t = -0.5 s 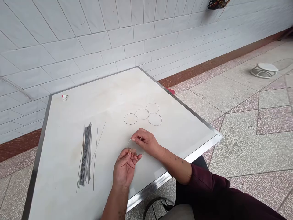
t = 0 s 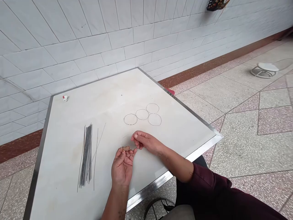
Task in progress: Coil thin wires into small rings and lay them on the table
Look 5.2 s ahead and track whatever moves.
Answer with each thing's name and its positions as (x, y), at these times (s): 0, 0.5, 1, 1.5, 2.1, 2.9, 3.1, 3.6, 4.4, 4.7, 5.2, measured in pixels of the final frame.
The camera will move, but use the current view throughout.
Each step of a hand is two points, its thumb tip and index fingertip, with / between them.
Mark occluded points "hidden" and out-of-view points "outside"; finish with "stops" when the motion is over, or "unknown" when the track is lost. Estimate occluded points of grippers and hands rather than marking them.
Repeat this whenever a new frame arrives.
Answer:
thin silver wire loop: (129, 142) (128, 142) (127, 142) (127, 142) (127, 141) (132, 142) (133, 144) (144, 167) (146, 172) (144, 175) (145, 175)
left hand: (126, 150)/(124, 150) (123, 148)/(122, 147) (122, 147)/(123, 144) (123, 148)/(122, 145) (124, 147)/(121, 143) (131, 149)/(124, 141) (132, 151)/(125, 142) (140, 165)/(134, 151) (138, 171)/(132, 158) (137, 173)/(131, 160) (136, 174)/(130, 162)
right hand: (135, 135)/(133, 142) (134, 136)/(131, 141) (134, 137)/(133, 139) (134, 137)/(133, 139) (135, 134)/(133, 138) (139, 136)/(139, 138) (140, 137)/(139, 139) (139, 159)/(134, 161) (139, 166)/(134, 168) (138, 168)/(136, 173) (136, 169)/(133, 177)

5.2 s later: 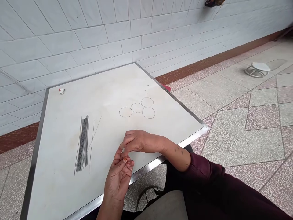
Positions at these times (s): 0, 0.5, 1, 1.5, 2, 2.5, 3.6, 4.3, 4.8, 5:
thin silver wire loop: (135, 158) (136, 157) (136, 159) (126, 153) (126, 153) (126, 148) (129, 138) (128, 145) stops
left hand: (127, 158)/(122, 148) (127, 158)/(122, 147) (128, 160)/(122, 149) (121, 161)/(112, 148) (120, 160)/(111, 148) (120, 152)/(116, 146) (123, 150)/(123, 144) (124, 155)/(123, 152) stops
right hand: (127, 153)/(124, 160) (129, 151)/(123, 149) (128, 151)/(126, 157) (130, 142)/(129, 148) (129, 143)/(129, 147) (130, 141)/(131, 142) (132, 129)/(132, 130) (131, 138)/(131, 139) stops

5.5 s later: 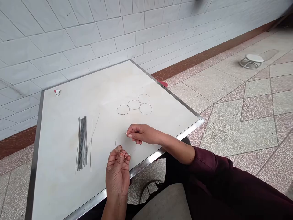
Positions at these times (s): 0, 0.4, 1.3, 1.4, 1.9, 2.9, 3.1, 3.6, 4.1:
thin silver wire loop: (125, 144) (121, 145) (120, 146) (120, 146) (120, 145) (137, 162) (138, 168) (138, 171) (138, 171)
left hand: (122, 152)/(119, 148) (119, 152)/(116, 150) (118, 154)/(114, 152) (117, 154)/(114, 152) (118, 155)/(114, 153) (129, 165)/(121, 152) (131, 168)/(123, 155) (129, 171)/(123, 156) (129, 172)/(120, 158)
right hand: (128, 136)/(128, 137) (124, 159)/(124, 152) (122, 159)/(122, 156) (122, 159)/(121, 157) (126, 158)/(124, 160) (131, 160)/(127, 161) (130, 167)/(126, 166) (130, 166)/(126, 170) (129, 166)/(125, 171)

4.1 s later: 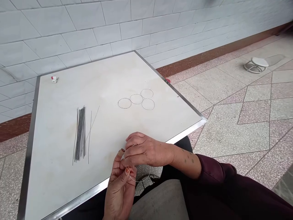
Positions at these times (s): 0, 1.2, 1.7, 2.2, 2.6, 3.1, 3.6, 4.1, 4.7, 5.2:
thin silver wire loop: (139, 167) (134, 160) (130, 160) (130, 160) (130, 158) (130, 158) (133, 159) (141, 174) (143, 178) (143, 183)
left hand: (130, 168)/(121, 152) (125, 166)/(116, 151) (121, 167)/(113, 153) (121, 168)/(112, 154) (121, 166)/(115, 153) (122, 165)/(119, 153) (124, 164)/(118, 154) (132, 170)/(129, 157) (133, 173)/(130, 158) (132, 177)/(127, 160)
right hand: (130, 162)/(126, 166) (132, 147)/(127, 142) (132, 150)/(133, 151) (131, 148)/(133, 150) (133, 147)/(131, 149) (134, 146)/(132, 148) (139, 149)/(135, 147) (136, 169)/(132, 165) (136, 171)/(136, 170) (138, 174)/(137, 173)

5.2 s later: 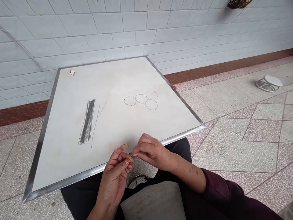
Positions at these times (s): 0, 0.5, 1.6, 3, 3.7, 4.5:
left hand: (129, 158)/(126, 145) (129, 157)/(126, 145) (129, 159)/(125, 147) (128, 156)/(124, 147) (123, 151)/(127, 146) (127, 152)/(126, 146)
right hand: (134, 156)/(134, 156) (135, 155)/(133, 155) (134, 157)/(131, 158) (131, 163)/(129, 156) (136, 151)/(134, 151) (135, 154)/(134, 153)

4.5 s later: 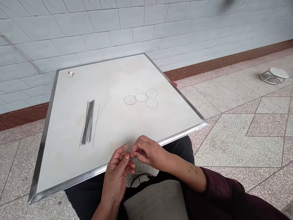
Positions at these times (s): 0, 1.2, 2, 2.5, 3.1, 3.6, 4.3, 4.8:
thin silver wire loop: (137, 164) (138, 164) (138, 160) (135, 153) (137, 150) (137, 153) (137, 153) (140, 155)
left hand: (128, 153)/(127, 146) (132, 154)/(128, 146) (131, 152)/(127, 144) (130, 144)/(126, 135) (131, 144)/(127, 134) (132, 147)/(126, 136) (130, 148)/(125, 141) (133, 149)/(130, 142)
right hand: (136, 154)/(135, 154) (135, 157)/(133, 155) (137, 152)/(135, 154) (134, 145)/(131, 146) (134, 142)/(130, 146) (134, 146)/(131, 147) (134, 143)/(129, 141) (134, 146)/(131, 148)

